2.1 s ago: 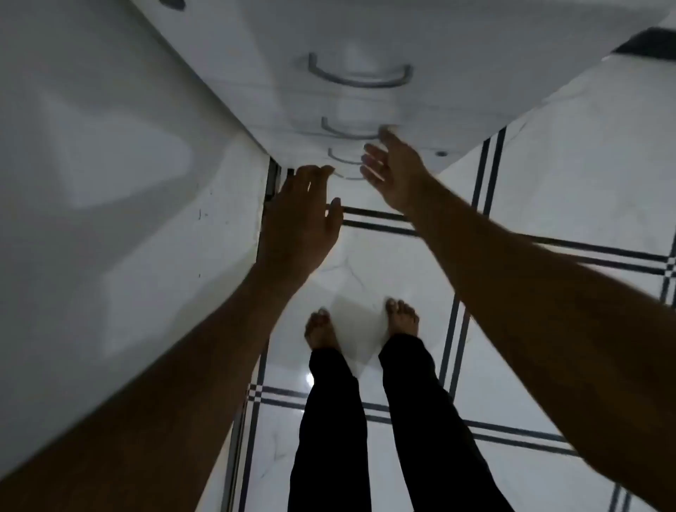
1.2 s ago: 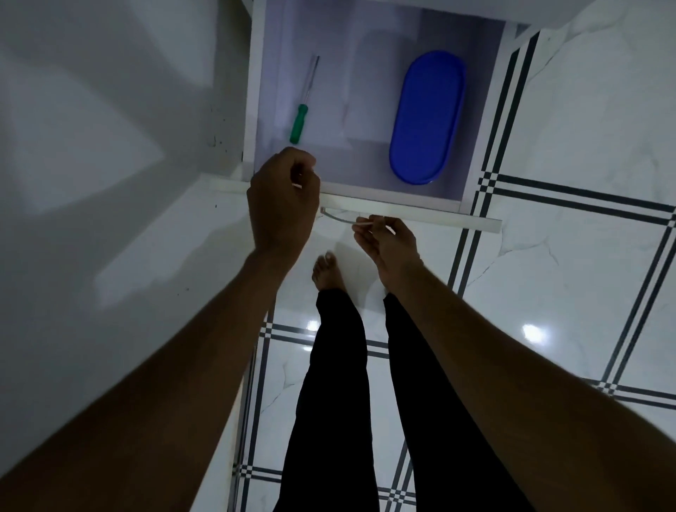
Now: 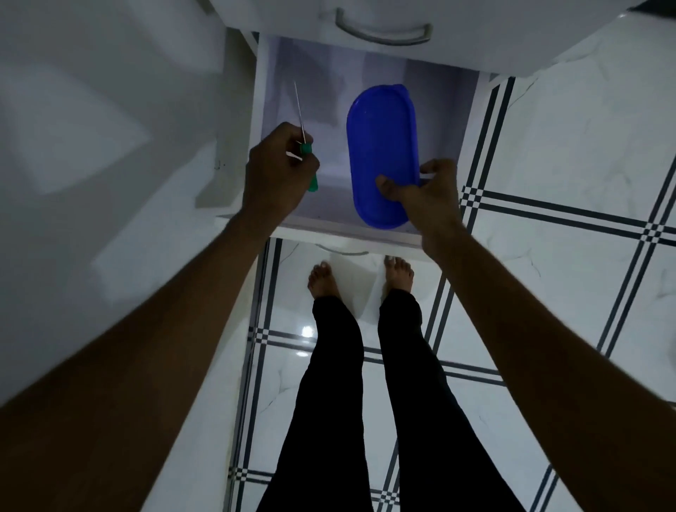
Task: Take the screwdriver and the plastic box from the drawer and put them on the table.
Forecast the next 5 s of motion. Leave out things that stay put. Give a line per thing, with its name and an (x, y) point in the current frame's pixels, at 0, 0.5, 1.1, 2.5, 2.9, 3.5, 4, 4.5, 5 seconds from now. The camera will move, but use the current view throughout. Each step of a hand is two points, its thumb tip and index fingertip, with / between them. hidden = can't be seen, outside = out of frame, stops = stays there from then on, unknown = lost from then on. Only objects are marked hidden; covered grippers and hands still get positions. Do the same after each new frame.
white drawer with metal handle: (340, 169) (354, 173) (364, 127) (380, 73) (380, 73) hidden hidden hidden hidden
green-handled screwdriver: (305, 144) (258, 239) (273, 201) (335, 147) outside hidden hidden outside outside
oval plastic box with blue lid: (382, 156) (333, 297) (349, 214) (428, 179) outside hidden hidden outside outside
left hand: (311, 152)/(305, 139) (264, 243)/(263, 229) (278, 205)/(274, 193) (344, 160)/(329, 129) outside unknown
right hand: (379, 182)/(417, 169) (337, 315)/(388, 262) (360, 240)/(405, 190) (439, 214)/(476, 140) outside unknown

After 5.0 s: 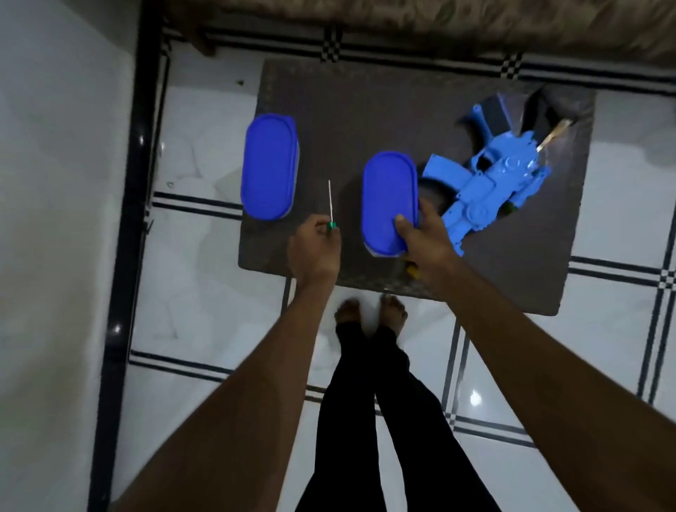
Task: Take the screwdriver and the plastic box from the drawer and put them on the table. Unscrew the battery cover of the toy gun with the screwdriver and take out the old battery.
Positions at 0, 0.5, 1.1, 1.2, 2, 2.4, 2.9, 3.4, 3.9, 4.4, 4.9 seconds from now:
oval plastic box with blue lid: (390, 204) (383, 195) (407, 180) (407, 180) (407, 180) (407, 180) (407, 180) (407, 180) (407, 180) (401, 180) (376, 81)
light blue toy gun: (493, 182) (493, 182) (493, 182) (493, 182) (493, 182) (493, 182) (493, 182) (493, 182) (493, 182) (488, 165) (502, 148)
left hand: (333, 229)/(332, 223) (334, 219)/(323, 207) (393, 223)/(397, 208) (488, 192)/(486, 175) outside outside outside outside (451, 199)/(443, 211) (451, 215)/(448, 237) (483, 146)/(489, 176)
right hand: (397, 217)/(407, 202) (390, 212)/(408, 189) (597, 229)/(597, 174) outside unknown

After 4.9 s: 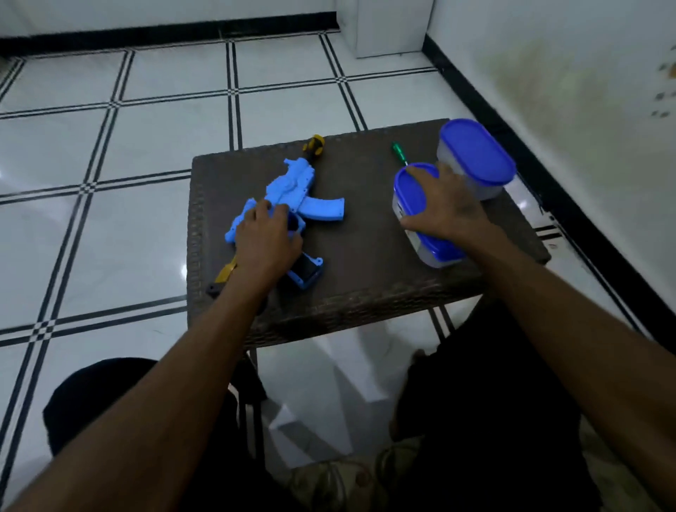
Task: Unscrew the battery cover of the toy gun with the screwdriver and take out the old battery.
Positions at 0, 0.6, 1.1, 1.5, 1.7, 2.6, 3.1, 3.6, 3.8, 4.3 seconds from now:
green-handled screwdriver: (402, 158) (402, 158) (402, 158) (402, 158) (402, 158) (402, 158) (390, 153) (375, 146) (364, 171) (348, 204)
oval plastic box with blue lid: (427, 214) (465, 223) (470, 219) (470, 219) (470, 219) (473, 212) (477, 207) stops
oval plastic box with blue lid: (475, 156) (475, 156) (468, 149) (442, 137) (440, 135) (445, 134) stops
light blue toy gun: (283, 209) (289, 209) (303, 208) (303, 211) (303, 215) (298, 207) (302, 204) (299, 209) (296, 213) (303, 207)
left hand: (295, 235)/(282, 211) (304, 235)/(284, 210) (322, 211)/(300, 186) (328, 184)/(312, 165) (333, 171)/(321, 155) (303, 219)/(288, 190) (299, 223)/(285, 193) (306, 253)/(292, 204) (305, 255)/(291, 206) (326, 234)/(296, 199)
right hand: (400, 220)/(413, 168) (431, 223)/(453, 182) (453, 163)/(478, 136) (433, 147)/(441, 126) (430, 142)/(441, 122) (435, 186)/(459, 162) (391, 159)/(396, 152) (374, 153)/(374, 123) (361, 169)/(366, 134) (346, 196)/(349, 157)

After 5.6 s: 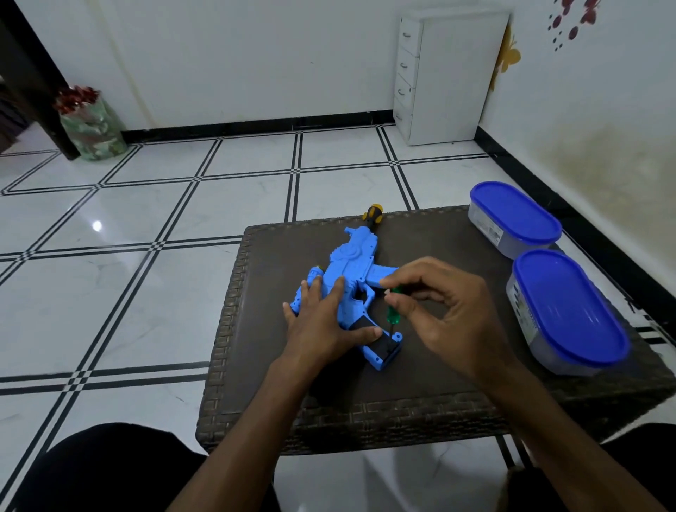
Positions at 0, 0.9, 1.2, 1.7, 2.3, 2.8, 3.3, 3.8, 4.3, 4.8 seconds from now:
right hand: (390, 298)/(383, 283) (380, 304)/(369, 281) (383, 300)/(377, 287) (382, 300)/(371, 292) (377, 306)/(375, 292) (379, 306)/(376, 291) (378, 306)/(373, 287) (379, 302)/(371, 278) (379, 302)/(372, 280) (386, 300)/(374, 272)

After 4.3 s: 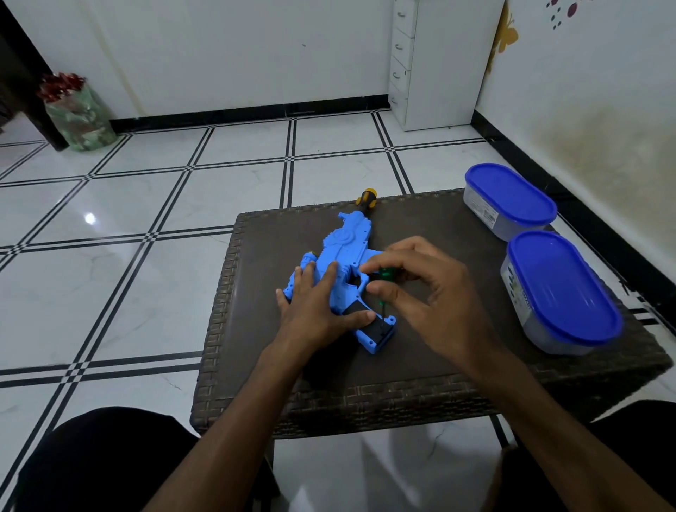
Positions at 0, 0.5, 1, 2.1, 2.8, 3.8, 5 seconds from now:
right hand: (371, 285)/(363, 262) (378, 282)/(365, 254) (385, 278)/(373, 248) (381, 287)/(367, 262) (386, 283)/(375, 256) (368, 291)/(365, 274) (397, 278)/(385, 249)

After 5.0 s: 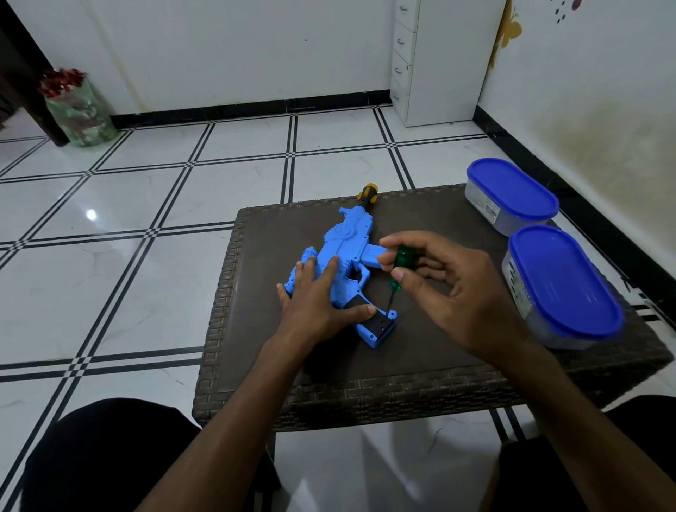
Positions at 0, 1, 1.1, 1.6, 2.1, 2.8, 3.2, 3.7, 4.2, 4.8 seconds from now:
green-handled screwdriver: (396, 284) (392, 291) (392, 291) (395, 289) (391, 288) (386, 288) (388, 289) (388, 290) (411, 272) (452, 258)
right hand: (397, 272)/(386, 242) (393, 282)/(380, 252) (392, 283)/(379, 252) (395, 278)/(385, 247) (385, 286)/(372, 257) (387, 279)/(371, 247) (385, 280)/(375, 245) (384, 279)/(371, 254) (414, 254)/(406, 229) (456, 260)/(458, 252)

